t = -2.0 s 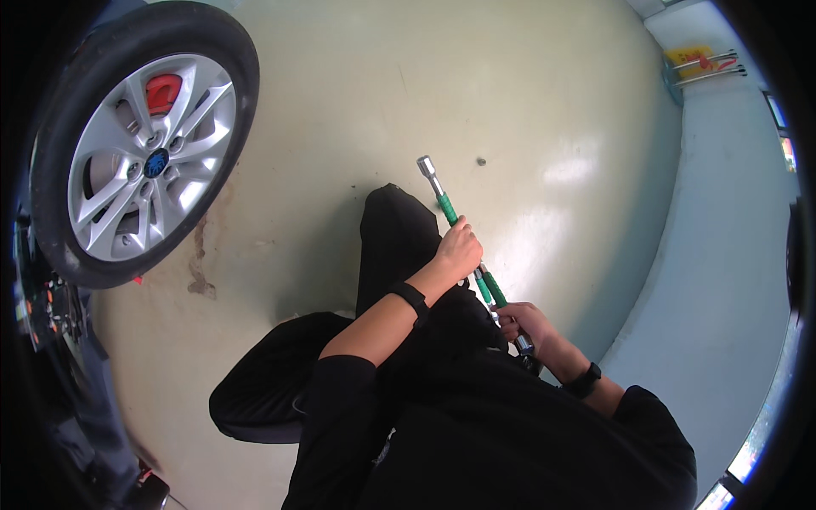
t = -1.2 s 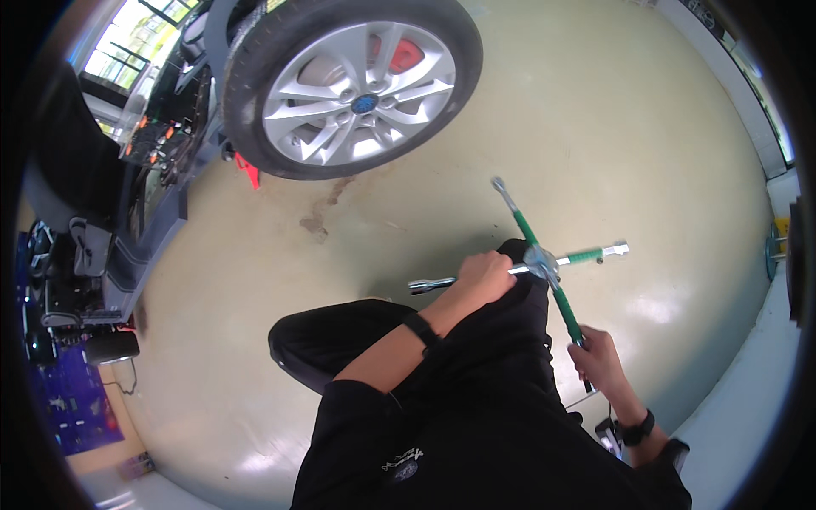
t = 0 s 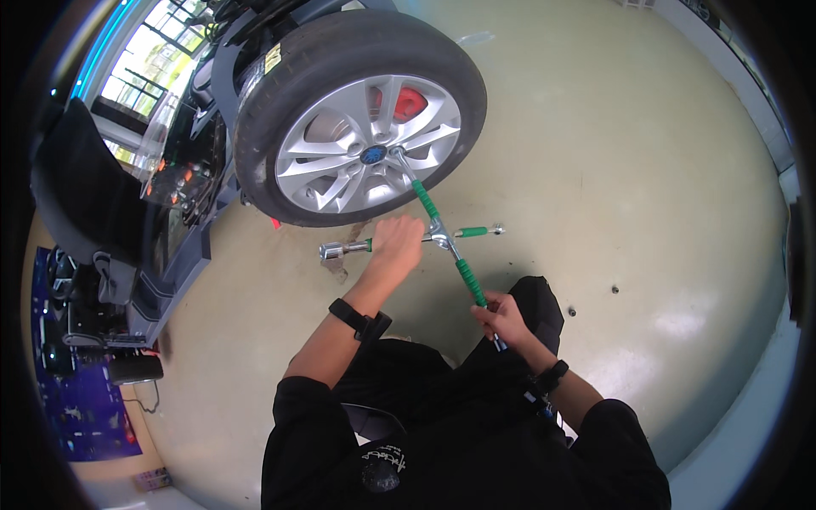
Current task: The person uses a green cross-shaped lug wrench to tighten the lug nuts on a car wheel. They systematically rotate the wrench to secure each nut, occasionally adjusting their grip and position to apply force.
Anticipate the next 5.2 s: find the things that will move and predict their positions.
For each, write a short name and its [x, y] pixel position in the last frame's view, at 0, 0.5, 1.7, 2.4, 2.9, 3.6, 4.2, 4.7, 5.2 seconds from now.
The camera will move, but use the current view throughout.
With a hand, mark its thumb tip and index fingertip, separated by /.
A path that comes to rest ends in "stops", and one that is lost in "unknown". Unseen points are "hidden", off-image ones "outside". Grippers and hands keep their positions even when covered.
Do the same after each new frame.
green cross-shaped lug wrench: [440, 235] [444, 231] [438, 233] [417, 261] [421, 266] [439, 236] [459, 268] [443, 235] [449, 225]
left hand: [417, 245]/[408, 239] [418, 252]/[410, 248] [381, 247]/[380, 244] [384, 264]/[369, 268] [384, 266]/[372, 270] [430, 244]/[430, 240] [496, 212]/[488, 216] [508, 179]/[502, 174] [518, 196]/[517, 196]
right hand: [473, 310]/[471, 307] [482, 304]/[490, 308] [491, 261]/[470, 271] [472, 239]/[475, 241] [473, 241]/[475, 242] [470, 308]/[476, 309] [497, 336]/[500, 325] [478, 311]/[470, 305] [488, 297]/[471, 294]

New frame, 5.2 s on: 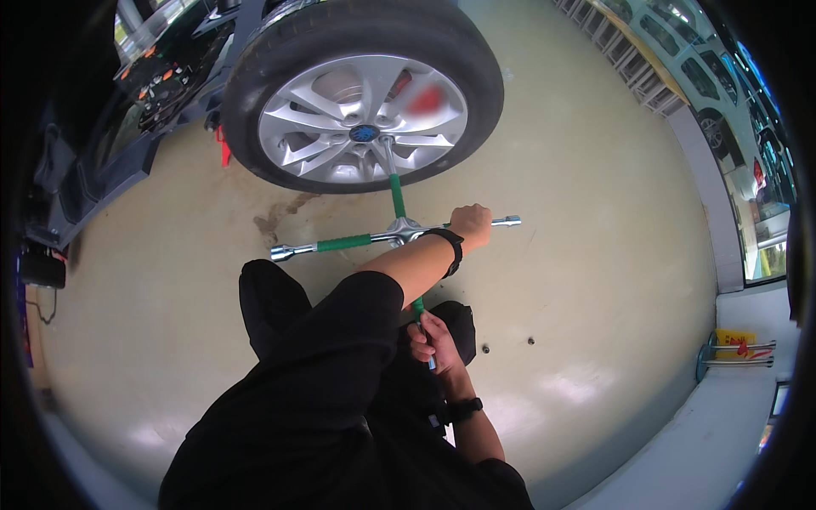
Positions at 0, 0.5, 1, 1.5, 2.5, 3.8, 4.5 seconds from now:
green cross-shaped lug wrench: [404, 232] [399, 235] [396, 239] [398, 241] [401, 255] [386, 255] [393, 263]
left hand: [478, 229]/[476, 228] [353, 247]/[354, 222] [321, 254]/[309, 252] [325, 257]/[315, 254] [324, 267]/[319, 265] [313, 270]/[309, 271] [324, 274]/[320, 278]
right hand: [423, 315]/[406, 307] [409, 311]/[397, 307] [403, 312]/[391, 314] [420, 292]/[411, 290] [508, 233]/[511, 238] [499, 232]/[501, 235] [508, 236]/[512, 240]

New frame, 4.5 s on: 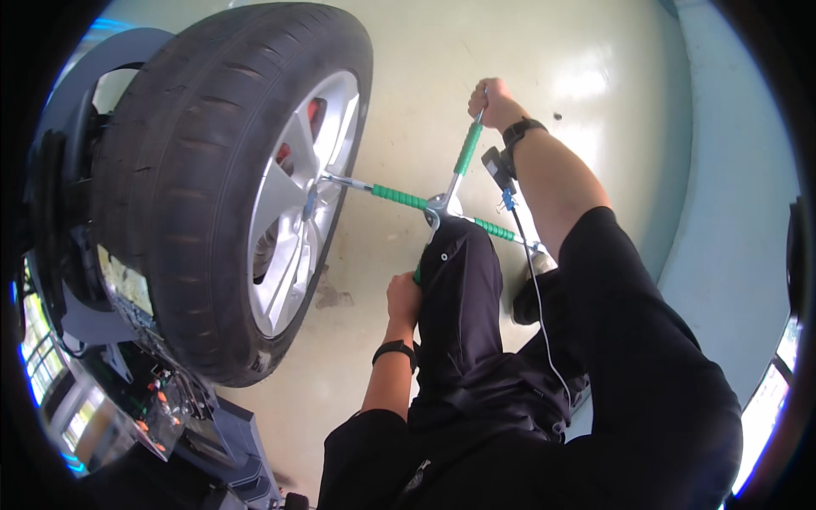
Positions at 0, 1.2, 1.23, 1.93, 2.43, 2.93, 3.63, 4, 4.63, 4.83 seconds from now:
green cross-shaped lug wrench: [444, 212] [421, 202] [410, 204] [425, 205] [447, 220] [430, 200] [429, 208] [416, 204] [427, 209] [439, 206]
left hand: [418, 276]/[418, 279] [429, 169]/[429, 173] [428, 170]/[428, 174] [419, 214]/[410, 214] [480, 241]/[476, 221] [472, 263]/[452, 257] [467, 158]/[466, 122] [449, 106]/[449, 94] [425, 355]/[404, 347] [474, 286]/[452, 283]
right hand: [476, 85]/[486, 87] [429, 284]/[451, 289] [424, 292]/[445, 293] [494, 223]/[502, 238] [509, 223]/[516, 235] [512, 238]/[518, 235] [502, 231]/[501, 242] [502, 234]/[500, 244] [504, 239]/[507, 239] [510, 238]/[500, 238]

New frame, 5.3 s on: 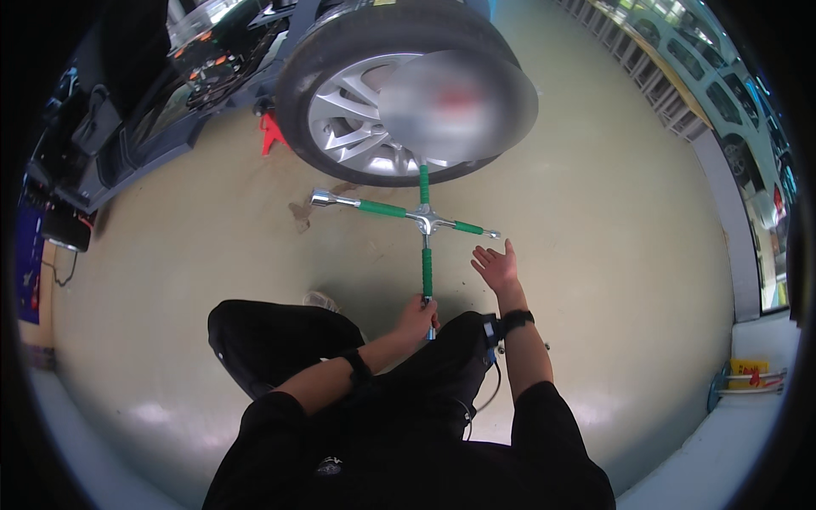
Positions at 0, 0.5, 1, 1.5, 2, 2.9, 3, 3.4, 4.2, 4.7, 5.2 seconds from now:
green cross-shaped lug wrench: [425, 219] [424, 221] [430, 226] [441, 220] [417, 223] [427, 220] stops
left hand: [435, 302]/[435, 309] [453, 304]/[452, 316] [449, 298]/[444, 309] [457, 307]/[453, 325] [437, 310]/[429, 325] [445, 290]/[433, 301] [444, 289]/[432, 300] [443, 287]/[432, 300] [447, 275]/[439, 287] [451, 278]/[450, 287] [453, 300]/[460, 316]
right hand: [505, 240]/[483, 248] [437, 213]/[460, 187] [464, 305]/[452, 303] [464, 250]/[447, 260] [520, 218]/[508, 216] [499, 239]/[491, 241] [498, 238]/[496, 244] [352, 229]/[371, 195] [434, 318]/[431, 325] [434, 323]/[433, 333] [455, 322]/[455, 332]

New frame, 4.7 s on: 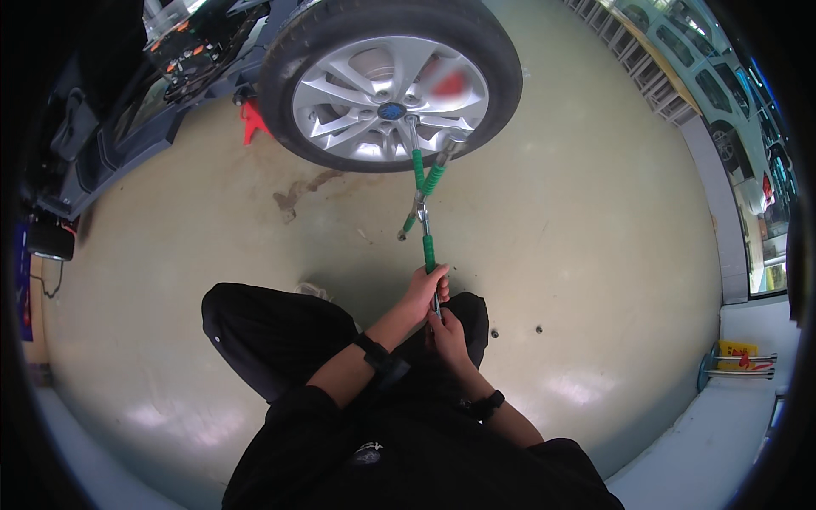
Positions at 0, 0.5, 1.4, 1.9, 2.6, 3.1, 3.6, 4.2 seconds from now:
left hand: [445, 265]/[444, 275] [448, 288]/[456, 303] [429, 282]/[429, 295] [449, 278]/[438, 289] [442, 275]/[435, 279] [432, 277]/[425, 276] [444, 267]/[435, 267] [438, 253]/[433, 251]
right hand: [429, 312]/[429, 322] [451, 311]/[452, 320] [352, 281]/[349, 262] [456, 314]/[451, 308] [474, 244]/[467, 243] [331, 325]/[335, 300] [419, 306]/[428, 294] [421, 300]/[417, 309]

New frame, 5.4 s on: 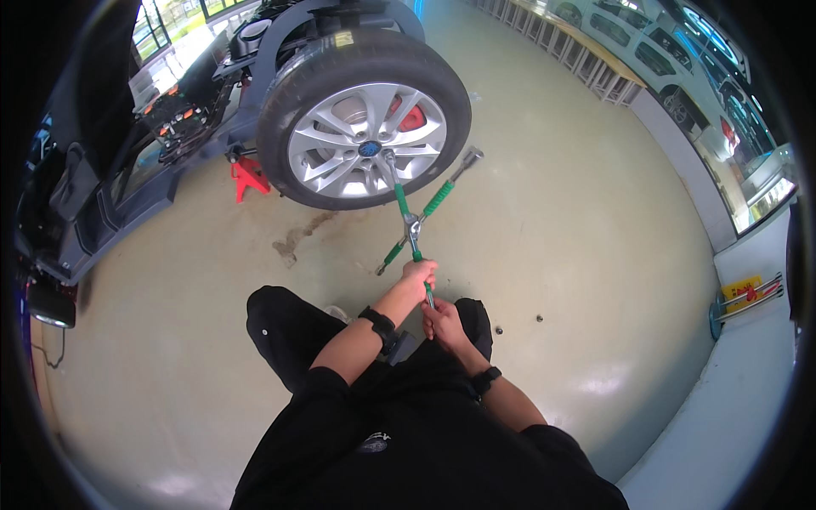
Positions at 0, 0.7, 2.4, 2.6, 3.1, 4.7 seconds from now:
green cross-shaped lug wrench: [412, 227] [454, 356] [419, 272] [396, 242] [385, 226] [400, 251]
left hand: [436, 264]/[427, 266] [469, 401]/[459, 396] [433, 313]/[426, 318] [409, 284]/[402, 290] [397, 266]/[391, 270] [357, 271]/[349, 272]
right hand: [421, 307]/[422, 314] [450, 430]/[449, 432] [429, 359]/[422, 354] [405, 332]/[397, 324] [391, 308]/[385, 302] [479, 219]/[467, 217]

